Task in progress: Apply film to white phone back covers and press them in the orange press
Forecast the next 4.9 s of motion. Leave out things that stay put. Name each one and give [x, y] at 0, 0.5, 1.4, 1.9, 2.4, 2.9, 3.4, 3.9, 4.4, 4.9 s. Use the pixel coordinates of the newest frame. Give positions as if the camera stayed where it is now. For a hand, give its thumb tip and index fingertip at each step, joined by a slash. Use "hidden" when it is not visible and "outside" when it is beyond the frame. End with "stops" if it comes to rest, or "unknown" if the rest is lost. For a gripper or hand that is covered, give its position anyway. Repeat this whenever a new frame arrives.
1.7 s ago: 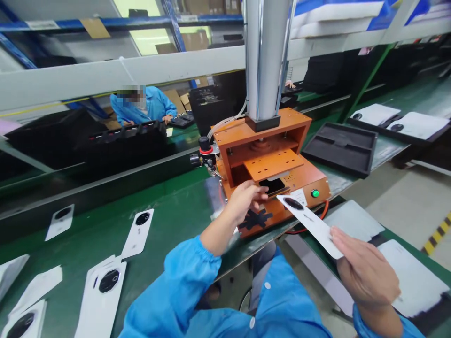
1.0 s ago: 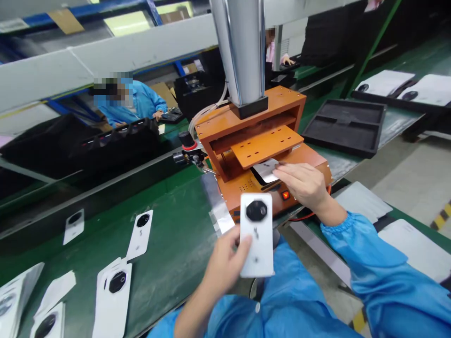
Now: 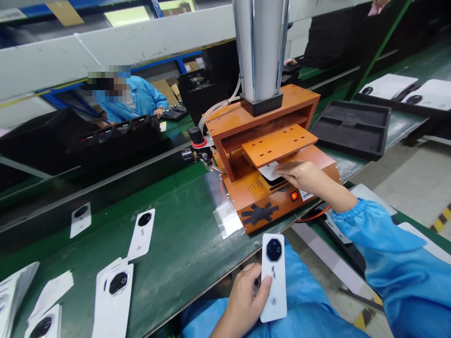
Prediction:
white phone back cover: [273, 277] [280, 272] [279, 235] [303, 265] [392, 265] [396, 272] [360, 268] [360, 268] [360, 268] hidden
white phone back cover: [272, 171] [272, 173] [281, 179] [281, 179] [281, 179] [281, 179] [281, 179] hidden hidden hidden
left hand: [269, 277]/[266, 288] [274, 272]/[268, 285] [267, 246]/[266, 253] [291, 272]/[295, 269] [242, 251]/[241, 235] [235, 251]/[233, 238] [223, 280]/[220, 261] [210, 289]/[204, 271] [198, 287]/[196, 272] [199, 264]/[196, 259]
right hand: [284, 174]/[273, 174] [277, 176]/[274, 175] [338, 201]/[330, 185] [317, 268]/[305, 249] [397, 263]/[400, 266] [383, 257]/[383, 246] [255, 268]/[240, 263] [227, 253]/[225, 237] [226, 246]/[216, 232] [196, 262]/[191, 260]

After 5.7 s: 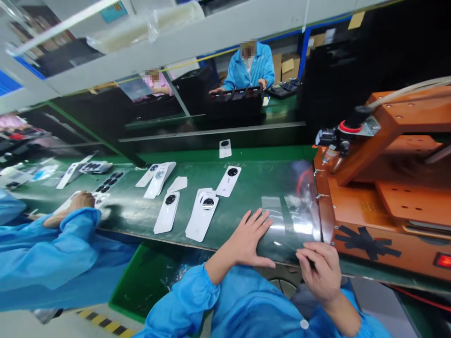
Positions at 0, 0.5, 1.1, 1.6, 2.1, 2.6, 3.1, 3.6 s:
white phone back cover: [225, 148] [230, 145] [238, 149] [262, 243] stops
clear film piece: [290, 250] [288, 245] [285, 240] [276, 226] [263, 224] [261, 226] stops
left hand: [274, 273]/[275, 223] [236, 150]/[231, 149] [233, 150]/[231, 147] [263, 268]/[258, 246] [266, 283]/[260, 252] stops

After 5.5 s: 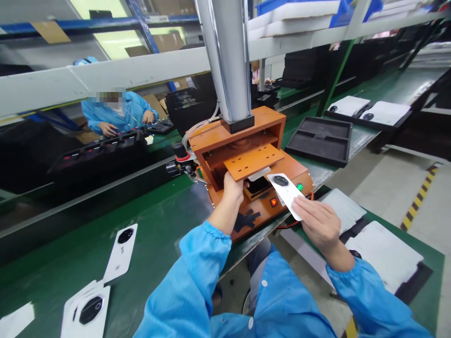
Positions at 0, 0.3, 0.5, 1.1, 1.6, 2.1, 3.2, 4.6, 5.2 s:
white phone back cover: [258, 175] [250, 181] [246, 240] [258, 277] [260, 248] [250, 263] [239, 275] [328, 263] [328, 263]
white phone back cover: [289, 195] [267, 181] [252, 179] [253, 182] [255, 184] [255, 184] [255, 184] hidden hidden
left hand: [247, 167]/[245, 168] [242, 176]/[241, 180] [240, 237]/[243, 247] [252, 282]/[249, 298] [252, 254]/[252, 263] [242, 266]/[253, 272] [236, 283]/[245, 293] [199, 290]/[193, 269] [189, 252]/[185, 242]
right hand: [303, 213]/[292, 206] [275, 191]/[264, 187] [261, 186]/[251, 185] [254, 193]/[248, 181] [307, 202]/[302, 188] [288, 237]/[280, 229] [251, 265]/[246, 262] [304, 255]/[300, 254] [189, 244]/[185, 242]

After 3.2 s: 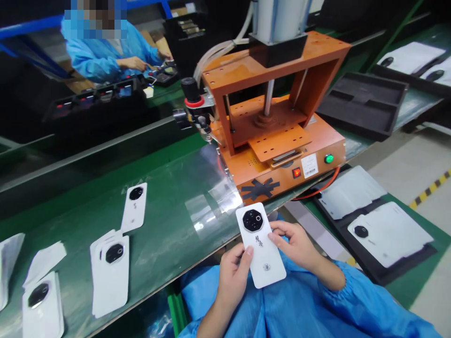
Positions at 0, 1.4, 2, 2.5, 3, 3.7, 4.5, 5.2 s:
white phone back cover: [260, 244] [352, 240] stops
white phone back cover: [134, 207] [134, 207] [134, 207] [134, 207] [134, 207] [131, 198] [203, 238] [203, 237]
clear film piece: hidden [199, 213] [198, 209] [195, 211] [194, 210] [203, 237] [189, 215] [179, 238]
left hand: [252, 248]/[258, 256] [212, 248]/[206, 231] [201, 215]/[196, 205] [199, 216]/[196, 210] [198, 216]/[197, 209] [147, 194]/[129, 196] [207, 255]/[197, 239] [221, 261]/[210, 248]
right hand: [268, 234]/[261, 230] [314, 228]/[310, 226] [200, 208]/[196, 206] [195, 215]/[196, 214] [194, 213]/[195, 213] [212, 235]/[206, 237] [190, 215]/[194, 220] [178, 231]/[183, 236]

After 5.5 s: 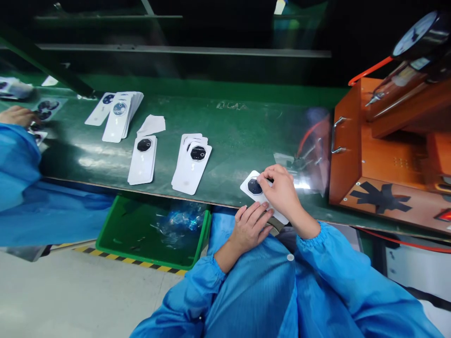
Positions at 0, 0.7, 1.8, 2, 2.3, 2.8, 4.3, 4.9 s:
white phone back cover: hidden hidden hidden hidden outside outside [405, 251] outside
white phone back cover: [264, 196] [265, 196] [276, 203] [345, 234] outside outside outside outside
left hand: [270, 226]/[272, 211] [268, 225]/[271, 211] [264, 228]/[269, 219] [262, 227]/[265, 210] [426, 176]/[414, 177] outside [355, 234]/[344, 236] [375, 279]/[375, 282]
right hand: [261, 177]/[259, 182] [261, 176]/[259, 181] [297, 230]/[284, 217] [337, 258]/[364, 256] outside outside outside [412, 303]/[393, 284]

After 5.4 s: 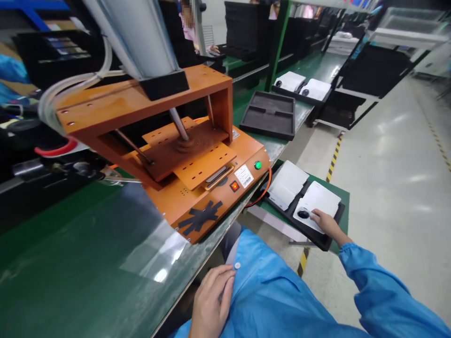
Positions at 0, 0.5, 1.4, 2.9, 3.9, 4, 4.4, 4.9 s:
white phone back cover: [310, 218] [287, 231] [287, 231] hidden hidden hidden hidden hidden
clear film piece: hidden [144, 255] [114, 269] [128, 285] [116, 278] [119, 278] [115, 295] [121, 292]
left hand: [229, 280]/[237, 274] [172, 286]/[161, 268] [117, 277]/[108, 267] unknown

